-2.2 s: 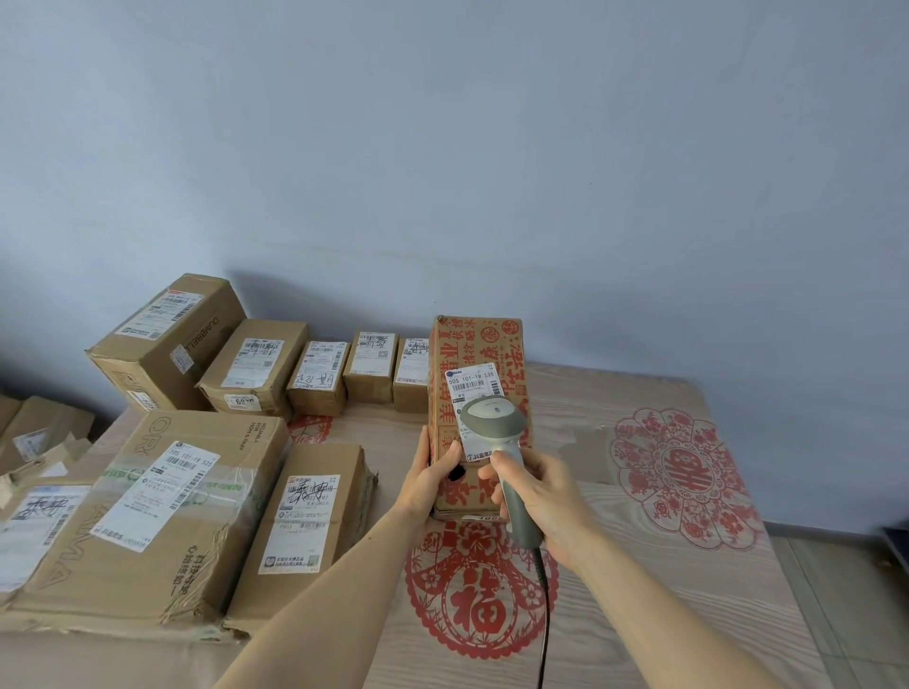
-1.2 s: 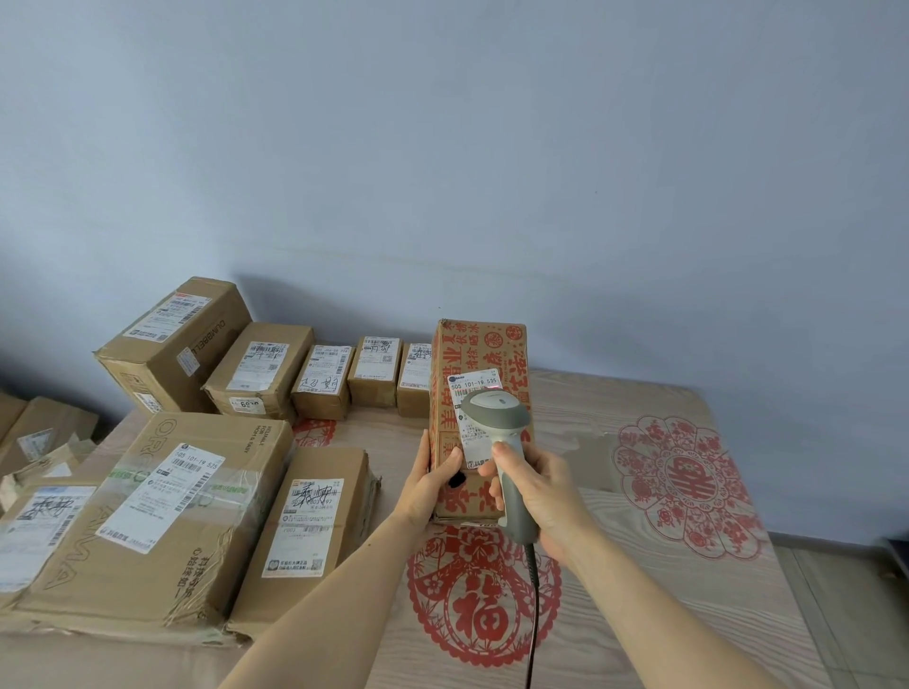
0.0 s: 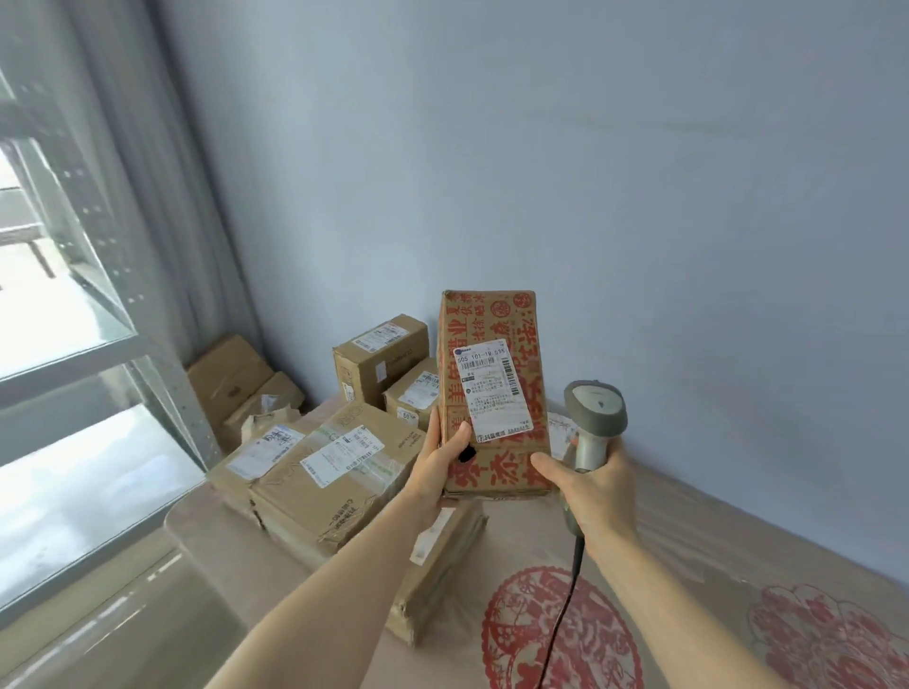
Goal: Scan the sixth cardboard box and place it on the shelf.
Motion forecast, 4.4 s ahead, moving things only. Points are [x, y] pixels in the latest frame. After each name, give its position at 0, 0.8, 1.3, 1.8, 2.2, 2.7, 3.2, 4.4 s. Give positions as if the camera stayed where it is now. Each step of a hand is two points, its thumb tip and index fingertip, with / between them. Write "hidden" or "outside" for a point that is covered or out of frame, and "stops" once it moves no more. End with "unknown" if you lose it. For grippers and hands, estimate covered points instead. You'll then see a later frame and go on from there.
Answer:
gray corded barcode scanner: [591, 445] [182, 343] [11, 166] outside outside outside outside outside
red-printed cardboard box: [493, 393] [6, 279] outside outside outside outside outside outside
left hand: [476, 422]/[452, 401] [20, 316]/[28, 303] outside outside outside outside outside outside
right hand: [530, 455]/[568, 433] [90, 365]/[165, 320] outside outside outside outside outside outside

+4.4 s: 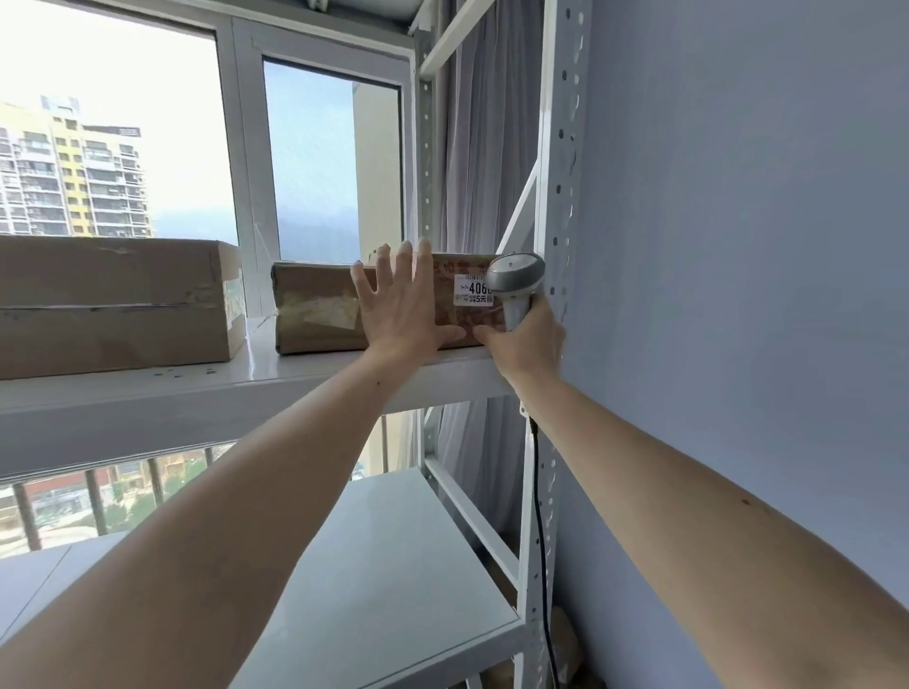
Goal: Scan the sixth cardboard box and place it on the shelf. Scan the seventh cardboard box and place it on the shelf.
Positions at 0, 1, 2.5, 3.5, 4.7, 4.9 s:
gray corded barcode scanner: [517, 308] outside hidden hidden hidden hidden
left hand: [464, 326]/[419, 239] [741, 614]/[714, 548] unknown
right hand: [478, 325]/[513, 304] outside unknown

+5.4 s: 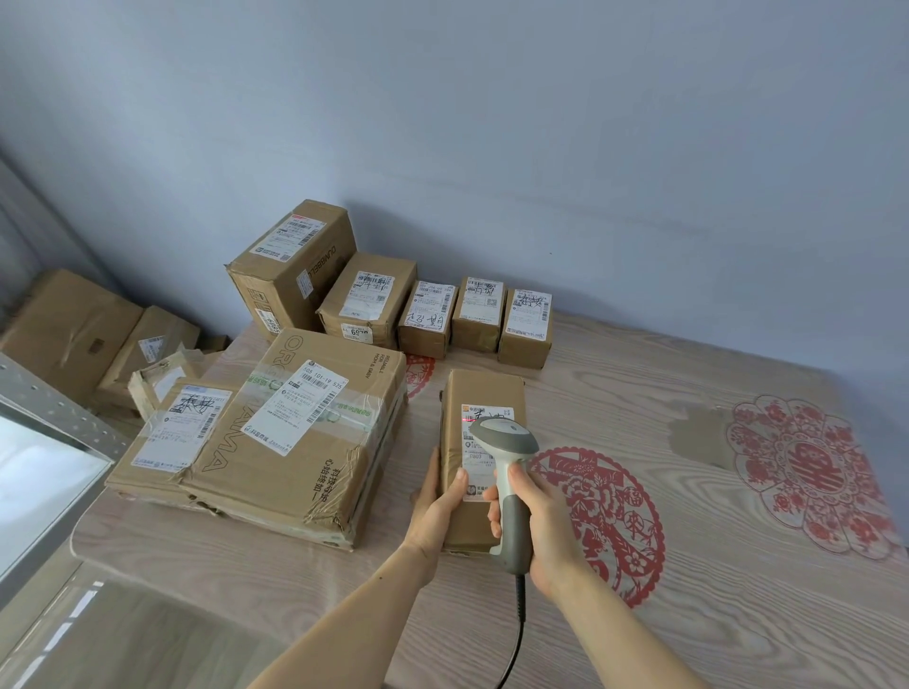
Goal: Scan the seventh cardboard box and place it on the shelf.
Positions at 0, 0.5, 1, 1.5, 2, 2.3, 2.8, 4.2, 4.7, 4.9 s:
gray corded barcode scanner: [511, 484] [504, 475] [523, 442] [359, 456] outside hidden hidden hidden hidden hidden
narrow brown cardboard box with scribbled label: [480, 457] [469, 445] [433, 393] [261, 355] outside outside outside hidden hidden hidden
left hand: [472, 467]/[447, 448] [460, 461]/[437, 436] [424, 443]/[377, 417] [156, 501]/[106, 442] unknown
right hand: [505, 464]/[487, 474] [499, 457]/[478, 468] [487, 438]/[490, 435] [286, 472]/[322, 459] outside unknown

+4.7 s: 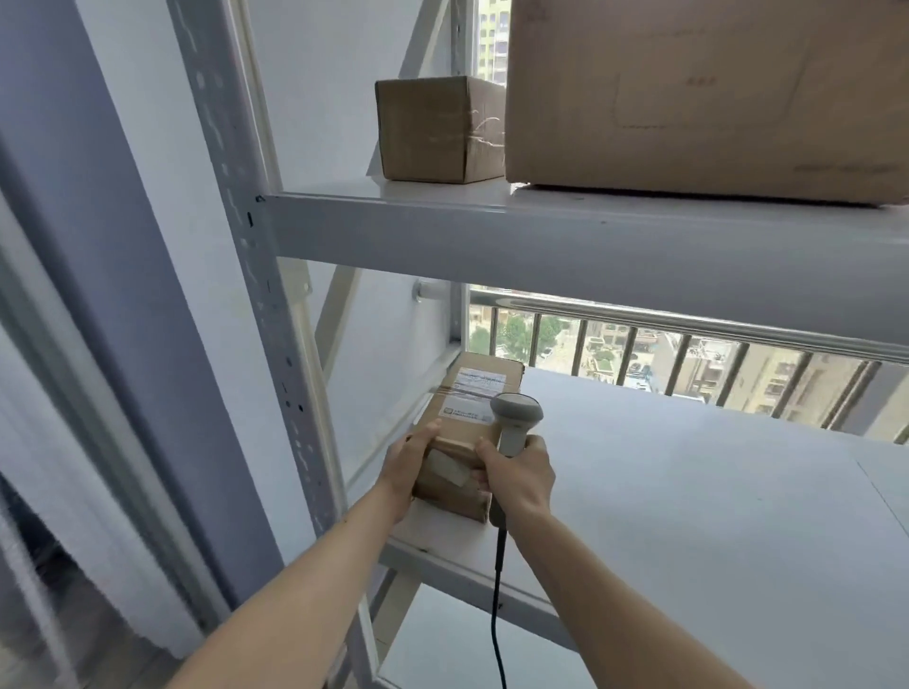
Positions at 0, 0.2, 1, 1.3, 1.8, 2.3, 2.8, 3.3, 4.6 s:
gray corded barcode scanner: [511, 445] [493, 435] [545, 449] [670, 487] outside hidden hidden hidden hidden
left hand: [443, 425]/[450, 430] [431, 416]/[439, 422] [446, 388]/[437, 370] [579, 409]/[581, 393] outside unknown
right hand: [480, 437]/[501, 441] [463, 427]/[486, 432] [515, 430]/[536, 443] [634, 458]/[658, 474] outside unknown

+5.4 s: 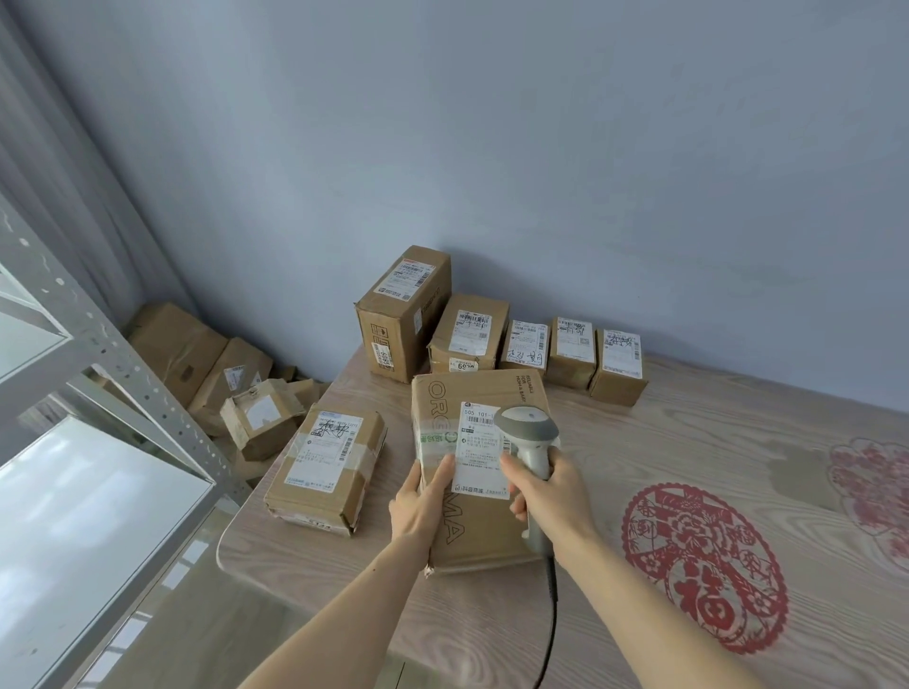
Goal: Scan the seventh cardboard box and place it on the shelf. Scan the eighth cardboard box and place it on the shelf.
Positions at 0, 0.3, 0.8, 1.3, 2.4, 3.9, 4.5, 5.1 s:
gray corded barcode scanner: [534, 465] [522, 480] [496, 480] [491, 483] [491, 476] [233, 476] outside hidden
large cardboard box with green-printed tape: [483, 469] [489, 457] [482, 462] [483, 463] [483, 463] outside outside hidden
left hand: [453, 455]/[450, 460] [449, 450]/[442, 446] [438, 459]/[437, 459] [439, 460]/[435, 458] [438, 461]/[437, 454] outside unknown
right hand: [501, 456]/[509, 465] [505, 467]/[501, 486] [486, 467]/[473, 495] [480, 466]/[469, 491] [481, 461]/[468, 487] [155, 535]/[202, 477] outside unknown

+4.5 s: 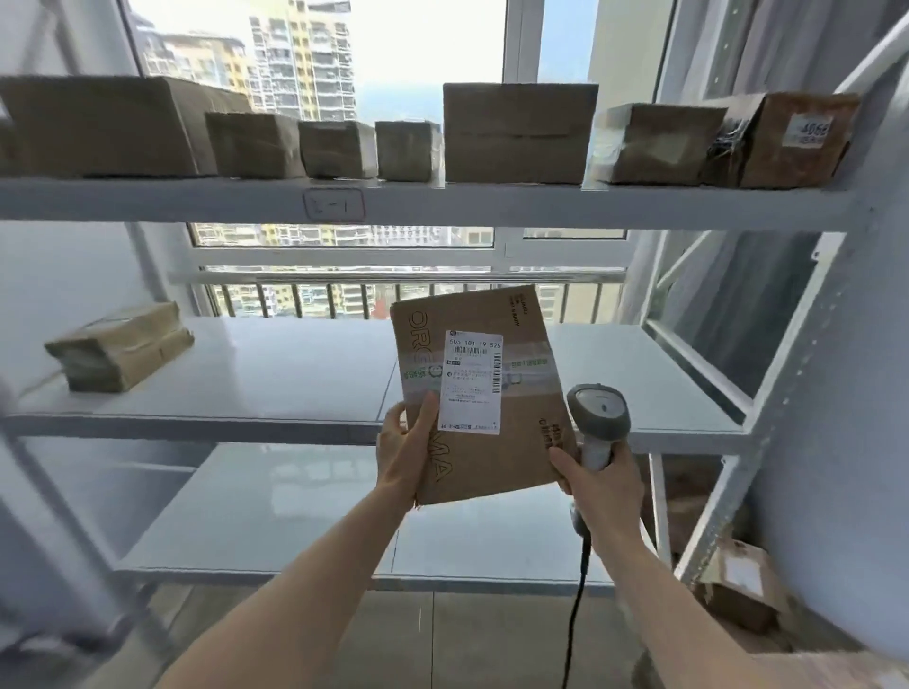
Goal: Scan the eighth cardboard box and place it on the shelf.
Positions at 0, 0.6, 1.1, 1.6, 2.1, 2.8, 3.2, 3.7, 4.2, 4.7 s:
gray corded barcode scanner: [595, 449] [452, 345] [325, 321] [253, 312] [238, 317] [297, 323] [421, 358] [679, 497] outside outside
large cardboard box with green-printed tape: [483, 393] [370, 351] [271, 336] [219, 337] [214, 343] [206, 341] [206, 341] hidden hidden hidden
left hand: [436, 392]/[426, 403] [325, 360]/[315, 371] [215, 330]/[221, 332] [160, 315]/[174, 319] [155, 323]/[164, 318] [233, 282]/[238, 278] [382, 318]/[387, 315] [633, 446]/[636, 445] [835, 575]/[837, 573] outside
right hand: [552, 456]/[578, 441] [421, 353]/[442, 345] [299, 323]/[320, 322] [231, 313]/[253, 315] [219, 317]/[241, 319] [278, 317]/[294, 321] [402, 351]/[416, 354] [644, 471]/[667, 484] [869, 624]/[896, 652] outside

